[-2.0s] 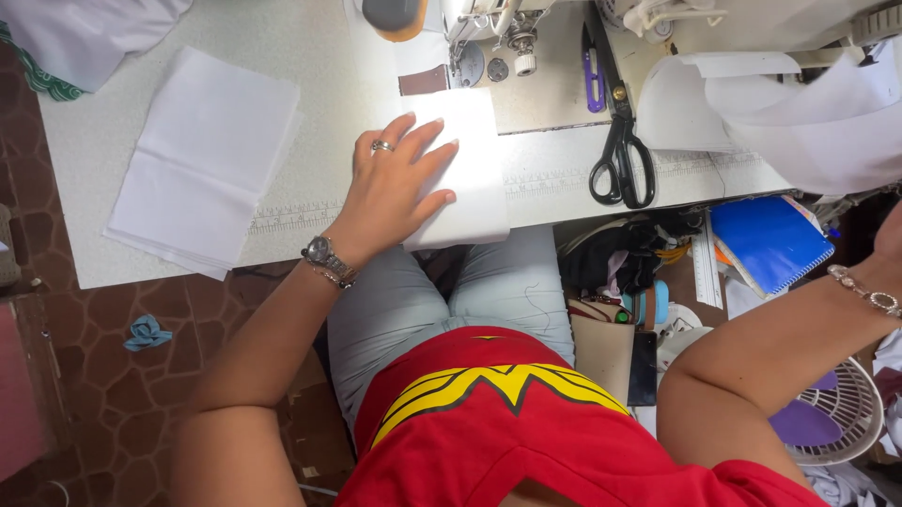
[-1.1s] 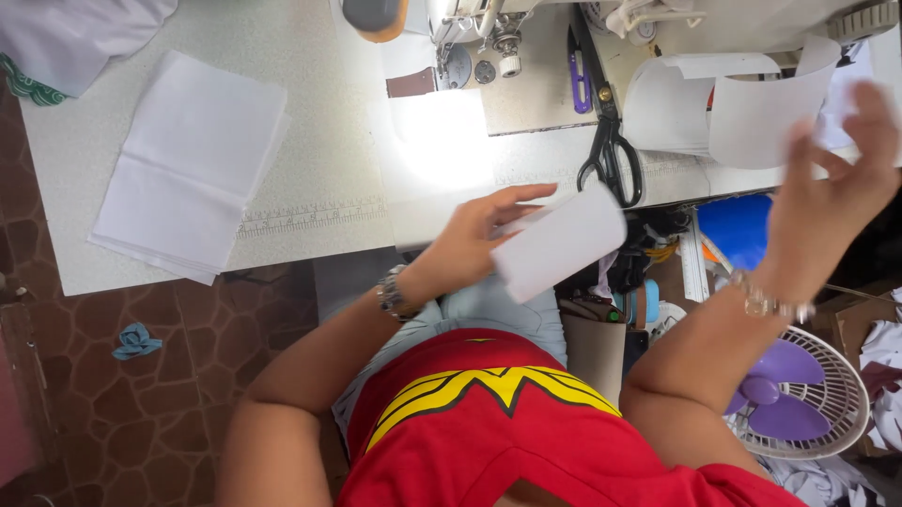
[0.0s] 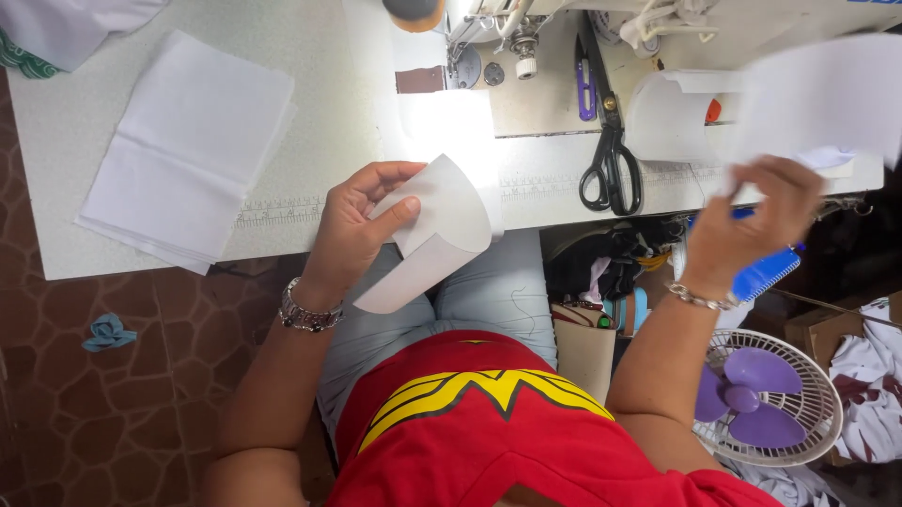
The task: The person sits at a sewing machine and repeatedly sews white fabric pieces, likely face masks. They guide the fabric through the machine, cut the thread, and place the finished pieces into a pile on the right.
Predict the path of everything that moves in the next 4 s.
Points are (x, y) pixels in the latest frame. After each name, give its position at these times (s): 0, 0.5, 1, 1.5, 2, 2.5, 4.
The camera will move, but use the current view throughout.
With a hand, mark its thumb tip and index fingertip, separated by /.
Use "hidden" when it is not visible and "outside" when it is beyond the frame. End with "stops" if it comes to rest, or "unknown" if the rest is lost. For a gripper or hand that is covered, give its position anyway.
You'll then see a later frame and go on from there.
white fabric piece: (448, 138) (448, 138) (448, 138) (448, 138) (442, 189) (443, 184) (432, 174)
white interfacing sheet: (430, 232) (410, 220) (445, 162) (446, 155) (447, 159) (448, 160) (437, 159)
white interfacing sheet: (817, 99) (684, 119) (659, 118) stops
left hand: (416, 202)/(423, 172) (377, 185)/(384, 156) (436, 121)/(457, 98) (441, 96)/(446, 93) (433, 95)/(443, 98) (433, 96)/(444, 96) (434, 129)/(455, 110)
right hand: (745, 168)/(744, 165) (738, 177)/(708, 142) (484, 205)/(484, 196) (490, 192)/(473, 196) (493, 197)/(474, 196) (492, 198)/(475, 197) (470, 186)/(470, 169)

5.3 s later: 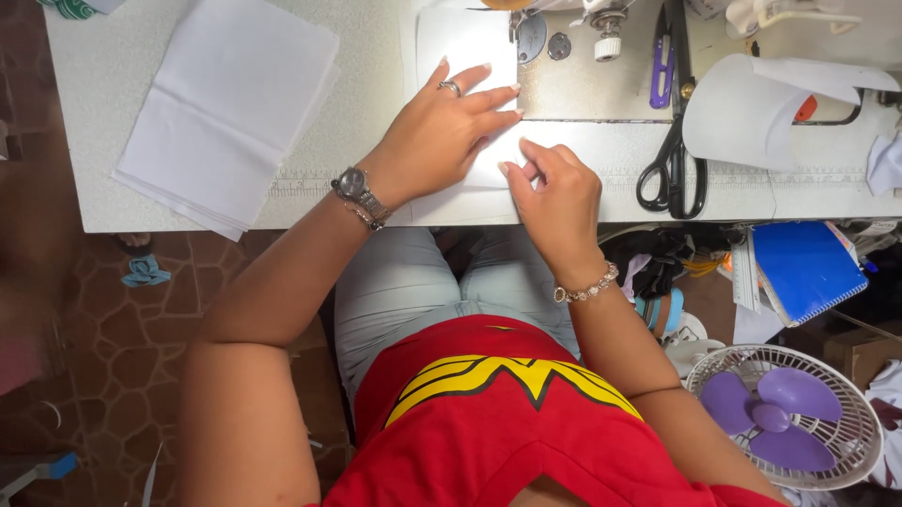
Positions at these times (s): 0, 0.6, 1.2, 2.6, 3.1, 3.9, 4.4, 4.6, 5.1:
white fabric piece: (462, 134) (452, 92) (453, 59) outside outside outside stops
white interfacing sheet: (468, 96) (457, 78) (453, 43) outside outside outside stops
white fabric piece: (230, 108) (230, 108) (230, 108) (230, 108) (230, 108) (230, 108) (244, 95) (241, 83) (496, 234)
white interfacing sheet: (743, 113) (743, 113) (743, 113) (743, 113) (743, 113) (743, 113) (743, 113) (761, 104) (858, 61)
left hand: (489, 130)/(516, 117) (476, 106)/(502, 94) (474, 103)/(522, 89) (481, 85)/(495, 100) (468, 66)/(483, 68) outside (203, 11)/outside outside (453, 157)/(510, 168)
right hand: (505, 164)/(518, 144) (490, 143)/(500, 136) (531, 120)/(520, 99) (537, 105)/(504, 113) (538, 91)/(500, 72) (579, 80)/(539, 56) outside (846, 109)/(886, 80) outside

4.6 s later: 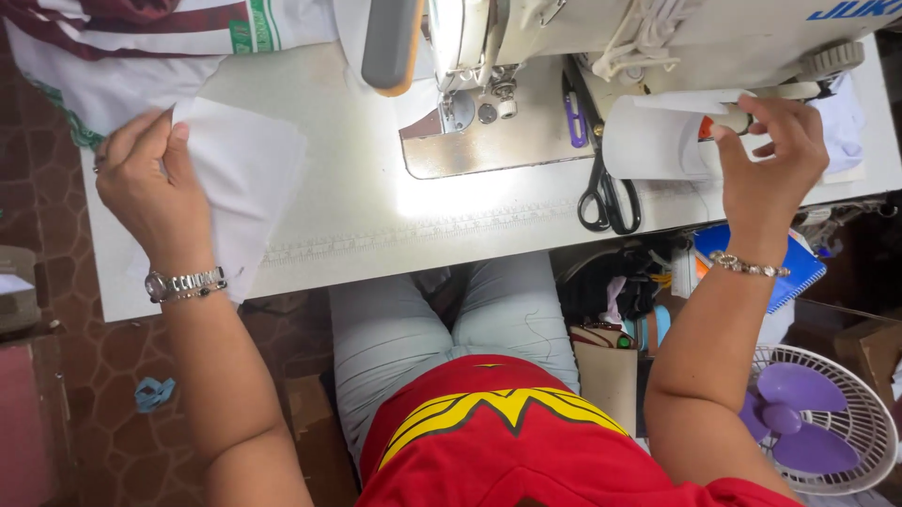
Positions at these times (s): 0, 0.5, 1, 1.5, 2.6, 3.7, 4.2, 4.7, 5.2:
white fabric piece: (237, 183) (447, 265) (427, 198) (426, 202) (439, 258) (436, 227) (434, 225) (433, 227) (425, 221)
white interfacing sheet: (662, 135) (717, 92) (761, 225) (494, 294) (438, 196) (445, 197) (441, 198) (441, 201) (432, 191)
left hand: (176, 118)/(175, 111) (393, 207)/(436, 208) (396, 216)/(397, 190) (401, 233)/(387, 215) (417, 142)/(421, 139) (425, 162)/(429, 170) (437, 177)/(459, 162) (441, 180)/(457, 152) (433, 161)/(445, 142)
right hand: (719, 128)/(736, 102) (812, 106)/(808, 84) (820, 181)/(810, 187) (471, 226)/(471, 240) (465, 224)/(468, 218) (465, 224)/(465, 219) (462, 224)/(486, 181) (463, 224)/(466, 202) (450, 210)/(459, 197)

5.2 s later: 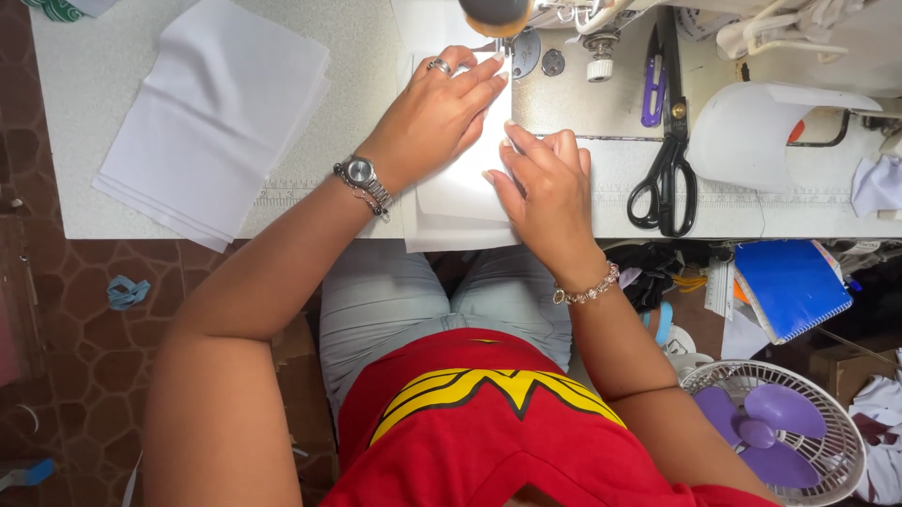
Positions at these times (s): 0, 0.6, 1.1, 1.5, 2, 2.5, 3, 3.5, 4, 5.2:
white fabric piece: (458, 183) (458, 150) (452, 146) (445, 99) (441, 78) (444, 78) (425, 43) (428, 30) (417, 38) (385, 11)
white interfacing sheet: (465, 141) (456, 124) (455, 123) (443, 90) (434, 65) (440, 67) (419, 33) (424, 20) (415, 27) outside
left hand: (479, 107)/(499, 87) (471, 92)/(505, 75) (478, 147)/(500, 124) (473, 111)/(497, 88) (459, 120)/(523, 92) (468, 128)/(493, 128) (461, 93)/(501, 91) (474, 109)/(498, 116) (448, 94)/(473, 112) outside
right hand: (488, 173)/(502, 159) (488, 152)/(499, 140) (500, 171)/(501, 157) (492, 139)/(493, 132) (514, 141)/(513, 116) (530, 161)/(500, 145) (543, 127)/(505, 103) (542, 138)/(504, 128) (513, 130)/(495, 128) (558, 83)/(518, 72)

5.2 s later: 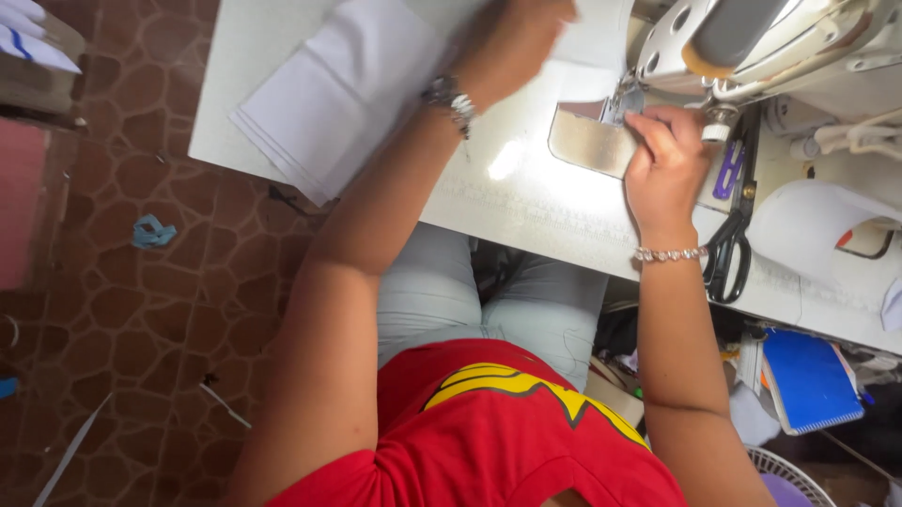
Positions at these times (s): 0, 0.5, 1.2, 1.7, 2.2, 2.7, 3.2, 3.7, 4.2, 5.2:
white fabric piece: (589, 42) (620, 50) stops
white interfacing sheet: (592, 31) (626, 44) stops
white fabric piece: (335, 101) (378, 91) (496, 155) (571, 192) (567, 194) (557, 190) (580, 204) (629, 208) (690, 188) (690, 188)
white interfacing sheet: (801, 230) (801, 230) (801, 230) (801, 230) (800, 231) (795, 236) (805, 240) (786, 250) (758, 263) (593, 220)
left hand: (541, 27)/(562, 31) (374, 15)/outside (499, 123)/(528, 133) (552, 165)/(587, 117) (508, 206)/(496, 198) (515, 236)/(543, 208) (573, 257)/(588, 198) (600, 245)/(617, 206) (643, 274)/(647, 189) (583, 189)/(603, 173)
right hand: (656, 141)/(627, 123) (856, 261)/(841, 223) outside outside (814, 287)/(815, 269) (804, 298)/(806, 280) (855, 302)/(852, 287) unknown

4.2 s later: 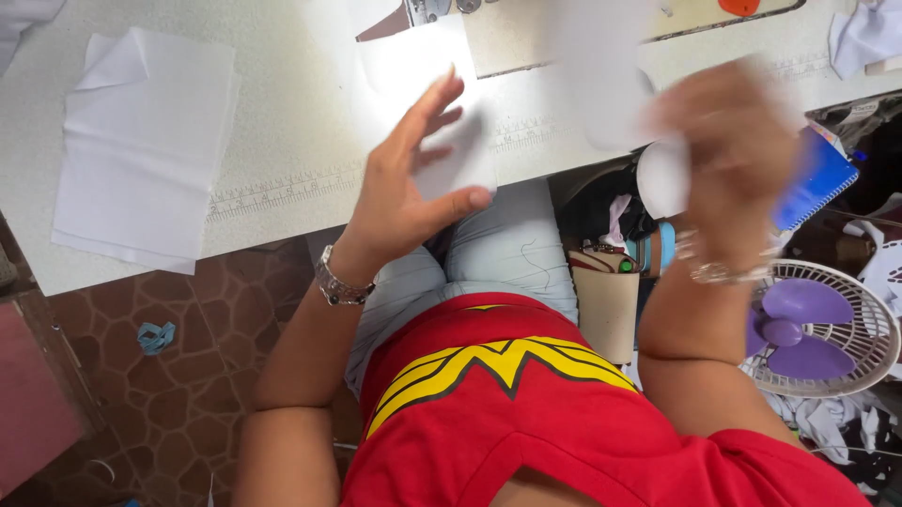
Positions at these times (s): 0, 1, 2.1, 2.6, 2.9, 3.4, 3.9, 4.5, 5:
white fabric piece: (423, 101) (423, 101) (423, 101) (423, 101) (355, 134) (385, 157) (396, 184) (378, 137) (389, 117)
white interfacing sheet: (620, 92) (446, 134) (403, 90) (404, 101) (413, 99) (425, 95) (422, 93) (426, 97) (427, 103)
left hand: (485, 178)/(445, 81) (399, 112)/(407, 84) (354, 14)/(357, 6) (348, 31)/(362, 31) (394, 57)/(391, 65) (405, 78)/(411, 46) (370, 34)/(406, 29) (400, 51)/(404, 61) (427, 77)/(461, 52)
right hand: (703, 117)/(665, 120) (565, 127)/(555, 96) (454, 145)/(428, 142) (463, 154)/(424, 148) (427, 201)/(434, 160) (483, 159)/(448, 156) (494, 152)/(453, 153) (446, 189)/(454, 169) (447, 148)/(475, 134)

